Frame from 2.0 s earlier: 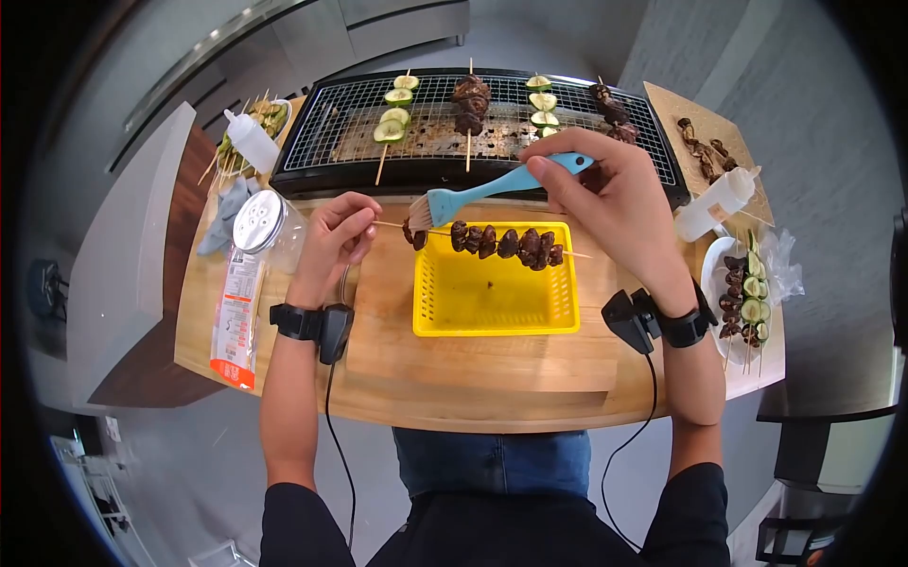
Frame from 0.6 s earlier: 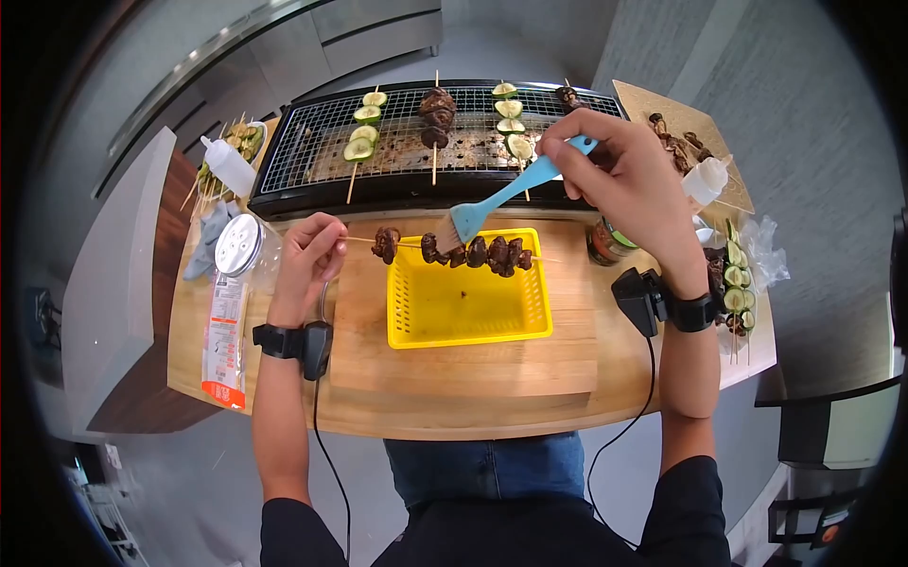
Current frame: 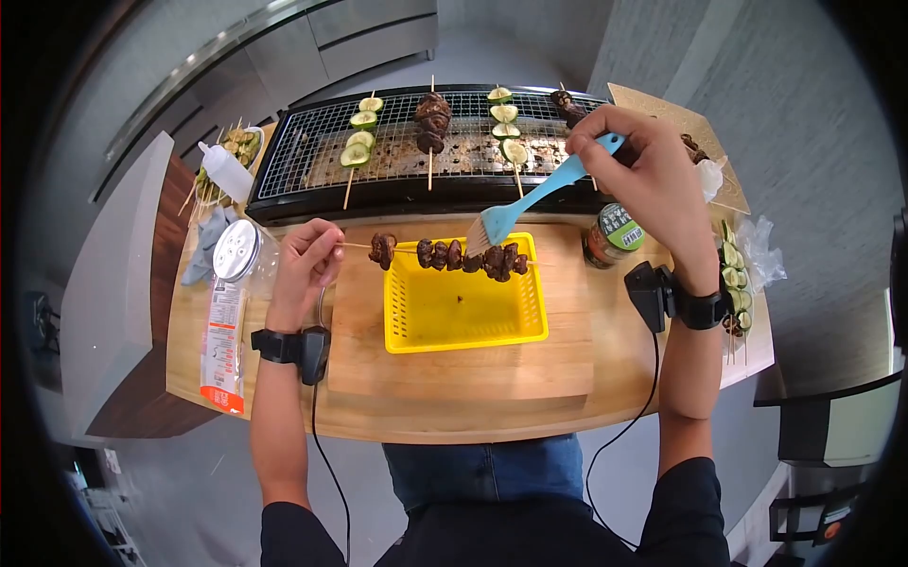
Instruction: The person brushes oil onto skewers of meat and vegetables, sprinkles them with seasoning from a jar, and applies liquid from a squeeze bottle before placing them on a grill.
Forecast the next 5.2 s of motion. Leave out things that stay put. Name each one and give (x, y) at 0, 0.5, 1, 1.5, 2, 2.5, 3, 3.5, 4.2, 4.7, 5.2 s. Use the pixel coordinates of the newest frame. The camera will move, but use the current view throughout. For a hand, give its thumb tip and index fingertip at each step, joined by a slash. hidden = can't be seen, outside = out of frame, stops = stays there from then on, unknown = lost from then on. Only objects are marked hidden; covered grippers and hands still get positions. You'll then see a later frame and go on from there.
light blue basting brush: (542, 190) (541, 198) (559, 186) (571, 187) (565, 186) (493, 184) (524, 185) (504, 175) (470, 187) (477, 188) (498, 201)
right hand: (585, 147)/(586, 151) (569, 144)/(568, 156) (573, 125)/(573, 149) (591, 123)/(592, 155) (576, 126)/(580, 153) (520, 155)/(514, 167) (549, 141)/(546, 156) (537, 142)/(530, 155) (510, 156)/(503, 168) (515, 158)/(513, 173) (544, 166)/(539, 177)

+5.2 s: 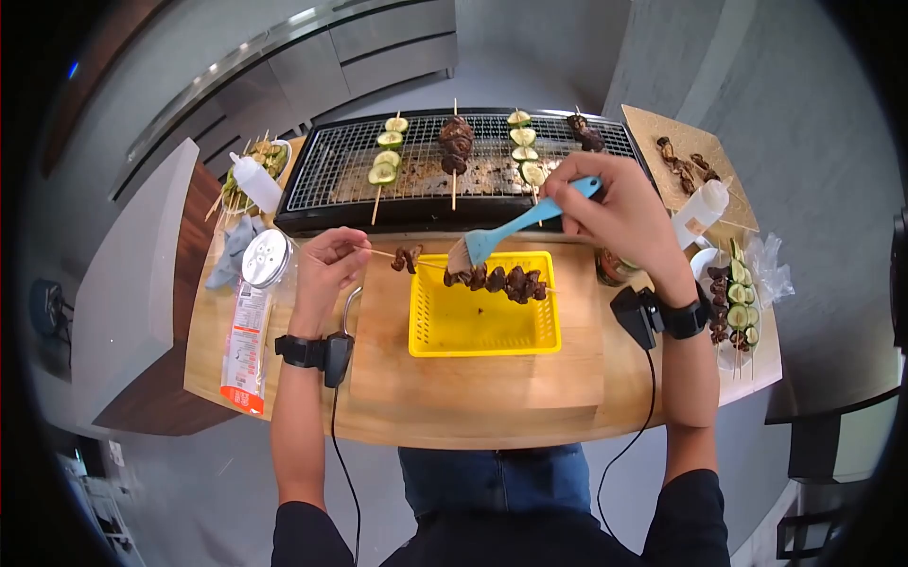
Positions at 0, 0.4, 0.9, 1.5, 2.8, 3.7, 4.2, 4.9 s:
light blue basting brush: (518, 223) (551, 226) (569, 212) (587, 223) (531, 218) (516, 211) (510, 214) (564, 249)
left hand: (365, 255)/(363, 239) (366, 254)/(362, 236) (364, 253)/(360, 239) (363, 252)/(361, 240) (362, 251)/(363, 239) (364, 250)/(363, 239) (364, 250)/(364, 240) (376, 261)/(385, 264)
right hand: (559, 192)/(555, 201) (591, 186)/(589, 196) (597, 163)/(592, 176) (608, 161)/(607, 183) (554, 195)/(549, 197) (548, 190)/(541, 187) (548, 190)/(539, 190) (589, 180)/(590, 202)

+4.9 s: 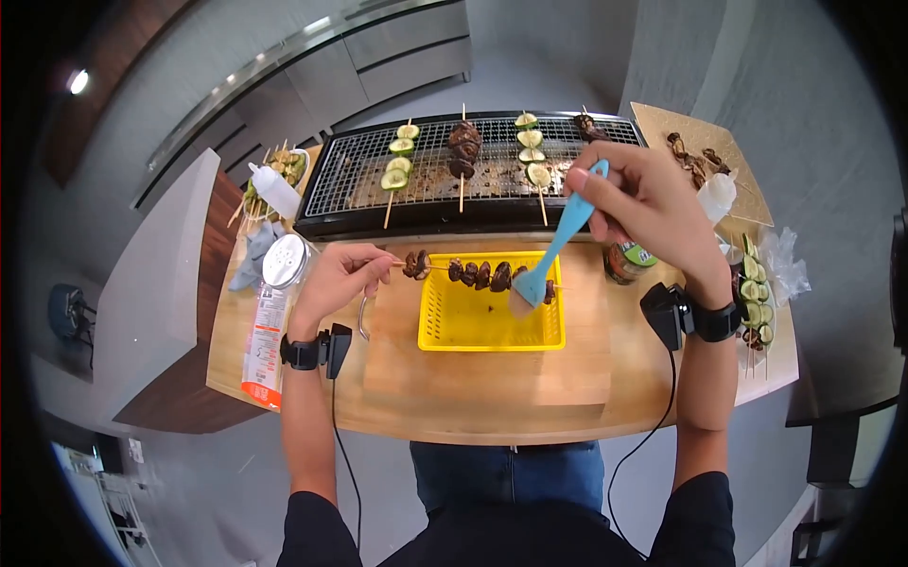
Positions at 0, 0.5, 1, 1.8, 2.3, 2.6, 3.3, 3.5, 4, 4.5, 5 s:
light blue basting brush: (556, 245) (559, 265) (575, 260) (543, 275) (540, 288) (528, 291) (527, 294) (526, 294) stops
skewer of dark meat pieces: (475, 275) (471, 279) (407, 176) (338, 160) (344, 171) (341, 157) (339, 174) stops
left hand: (387, 262)/(397, 265) (389, 283)/(394, 283) (341, 244)/(352, 255) (324, 197)/(332, 209) (345, 211)/(340, 233) (342, 200)/(340, 222) (339, 213)/(332, 235) (333, 209)/(317, 223) (333, 222)/(326, 230) (328, 218)/(319, 227) (396, 197)/(375, 228)
right hand: (576, 177)/(581, 198) (578, 218)/(575, 222) (602, 217)/(595, 225) (581, 249)/(569, 251) (574, 256)/(564, 256) (570, 255)/(564, 253) (569, 259)/(568, 254) (570, 260)/(571, 255) (570, 257)/(573, 250) stops

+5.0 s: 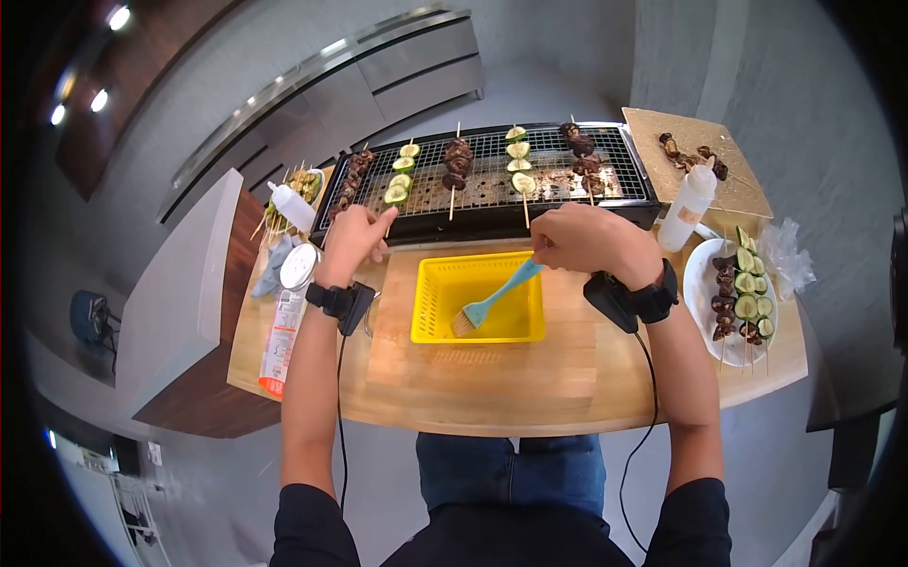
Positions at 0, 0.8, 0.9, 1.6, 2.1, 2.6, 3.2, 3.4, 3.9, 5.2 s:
light blue basting brush: (501, 291) (473, 285) (466, 285) (500, 187) (466, 218) (472, 222) (475, 222) (474, 224) (471, 228) (466, 226)
skewer of cucumber slices: (402, 177) (399, 156) (421, 167) (476, 269) stops
left hand: (394, 209)/(377, 237) (366, 226)/(379, 237) (375, 235)/(388, 248) (395, 260)/(404, 276) stops
right hand: (543, 251)/(549, 250) (499, 250)/(497, 241) (487, 254)/(483, 246) (525, 151)/(520, 162) (494, 188)/(494, 188) (498, 191)/(498, 187) (495, 191)/(498, 189) (494, 194)/(496, 191) (483, 203)/(490, 195) (479, 202)/(484, 204)

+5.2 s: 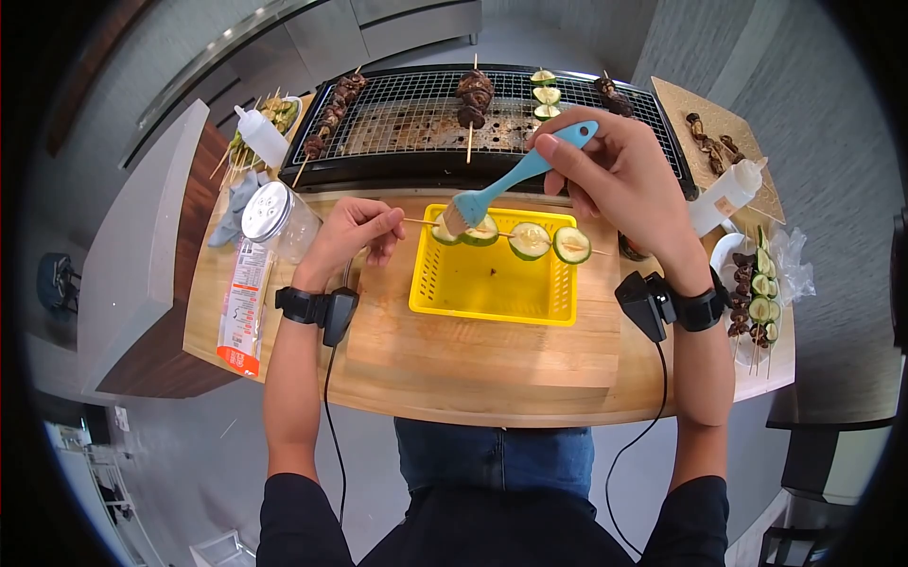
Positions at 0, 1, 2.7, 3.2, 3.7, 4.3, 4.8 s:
light blue basting brush: (515, 176) (517, 159) (555, 149) (557, 154) (560, 160) (550, 161) (553, 169)
right hand: (542, 147)/(540, 150) (556, 135)/(546, 136) (585, 118)/(581, 119) (595, 115)/(585, 124) (589, 121)/(586, 127) (576, 129)/(567, 125) (578, 132)/(569, 125)

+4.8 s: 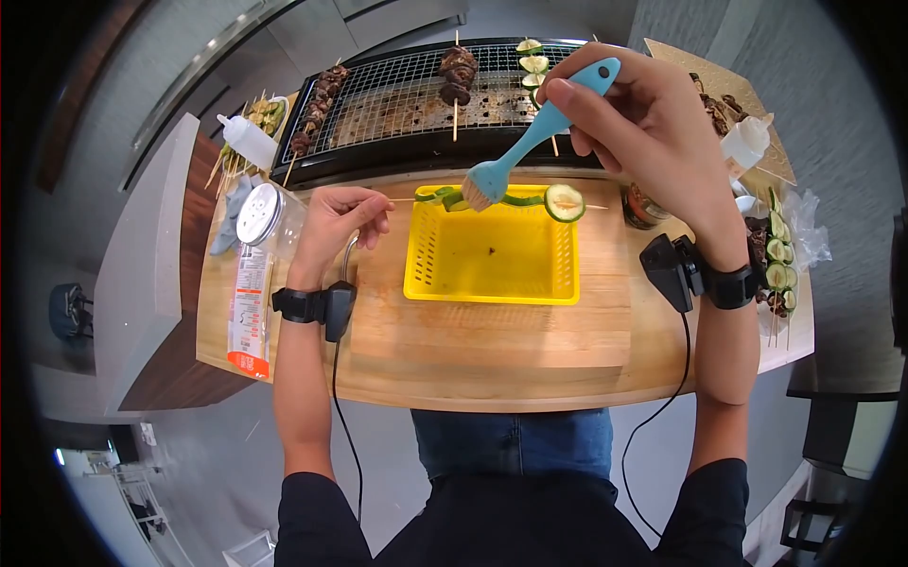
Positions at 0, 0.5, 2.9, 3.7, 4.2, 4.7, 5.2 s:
light blue basting brush: (533, 136) (531, 133) (564, 137) (548, 140) (514, 130) (551, 126) (582, 127)
right hand: (555, 92)/(547, 87) (559, 91)/(555, 98) (589, 79)/(588, 88) (563, 90)/(565, 100) (540, 97)/(534, 98) (573, 71)/(565, 81) (597, 63)/(593, 78)

